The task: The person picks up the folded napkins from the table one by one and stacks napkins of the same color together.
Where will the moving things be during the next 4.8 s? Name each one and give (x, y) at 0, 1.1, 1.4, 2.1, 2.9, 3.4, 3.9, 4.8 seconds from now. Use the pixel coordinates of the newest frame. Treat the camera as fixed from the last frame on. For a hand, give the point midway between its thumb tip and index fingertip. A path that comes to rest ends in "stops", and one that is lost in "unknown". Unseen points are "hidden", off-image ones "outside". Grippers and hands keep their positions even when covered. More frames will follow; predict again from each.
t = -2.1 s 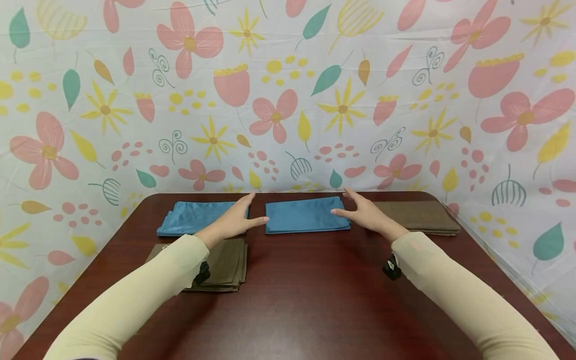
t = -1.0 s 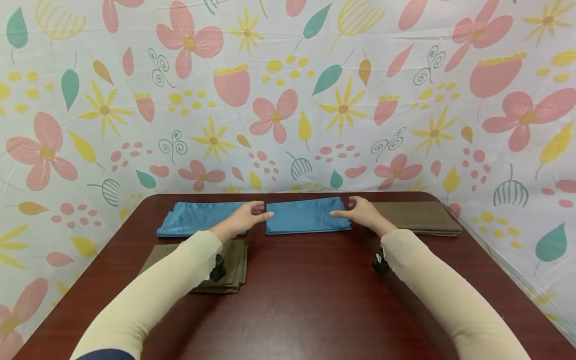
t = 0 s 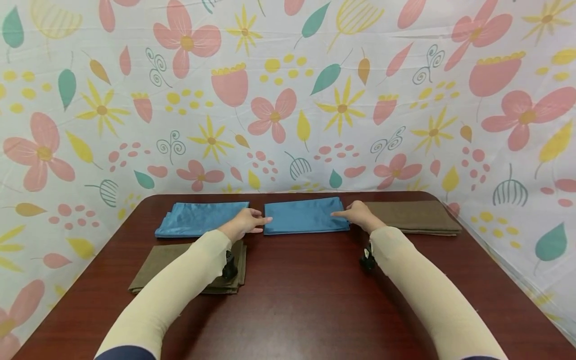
folded blue napkin: (306, 215) (306, 215) (304, 216) (305, 216) (307, 215) (307, 213) (302, 210) (299, 203)
left hand: (275, 214) (275, 213) (275, 214) (277, 213) (278, 212) (276, 212) (273, 206) (270, 198)
right hand: (351, 215) (350, 215) (354, 211) (350, 213) (351, 211) (348, 210) (352, 207) (347, 201)

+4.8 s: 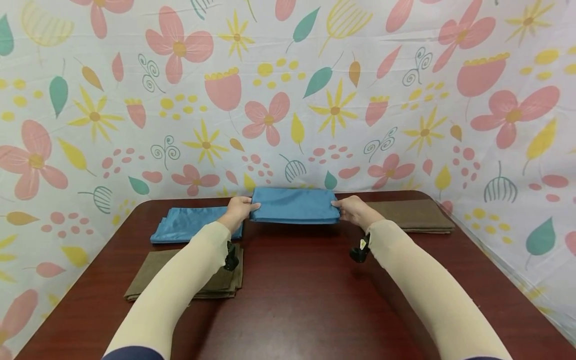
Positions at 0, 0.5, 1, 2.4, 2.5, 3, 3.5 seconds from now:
folded blue napkin: (294, 205) (291, 202) (285, 198) (257, 194) (254, 193) (244, 199) (233, 196)
left hand: (265, 201) (261, 199) (254, 195) (222, 194) (220, 194) (209, 192) (198, 194)
right hand: (342, 202) (340, 198) (337, 193) (311, 188) (309, 188) (298, 189) (287, 189)

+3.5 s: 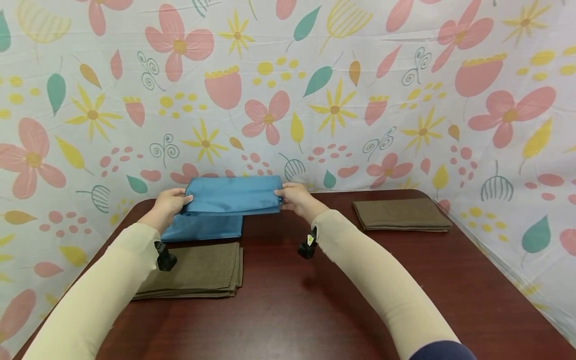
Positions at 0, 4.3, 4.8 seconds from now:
folded blue napkin: (233, 195) (201, 221) (202, 221)
right hand: (287, 188) (251, 218) (252, 218)

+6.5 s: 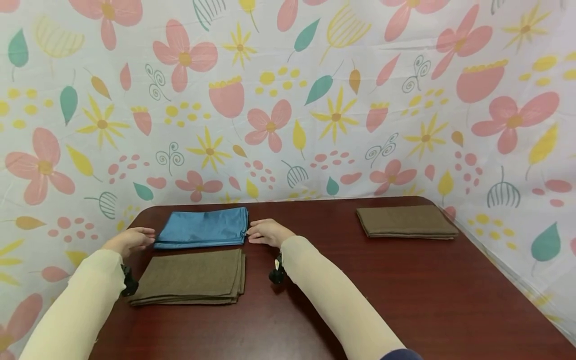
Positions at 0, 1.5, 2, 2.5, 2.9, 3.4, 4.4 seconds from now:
right hand: (257, 228) (256, 247) (252, 250) (244, 255) (245, 258) (246, 258) (242, 267)

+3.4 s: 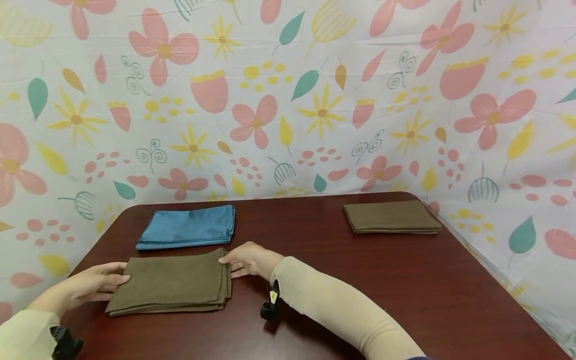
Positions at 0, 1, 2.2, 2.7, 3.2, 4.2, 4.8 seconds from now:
folded brown napkin: (173, 282) (169, 283) (181, 258) (189, 248) (196, 241) (227, 227) (245, 222)
right hand: (232, 257) (228, 267) (243, 239) (250, 231) (258, 221) (286, 215) (305, 211)

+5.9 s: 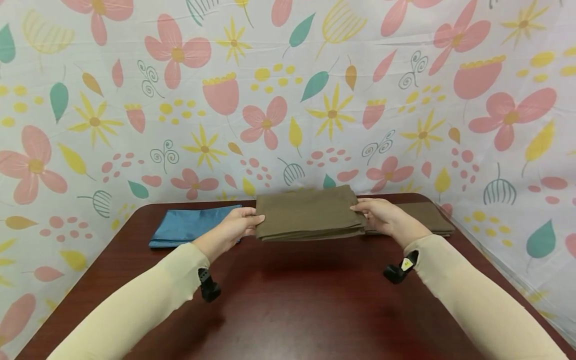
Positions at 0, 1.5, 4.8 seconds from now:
folded brown napkin: (309, 213) (349, 210) (398, 207)
left hand: (270, 212) (313, 212) (369, 208)
right hand: (364, 202) (402, 200) (449, 195)

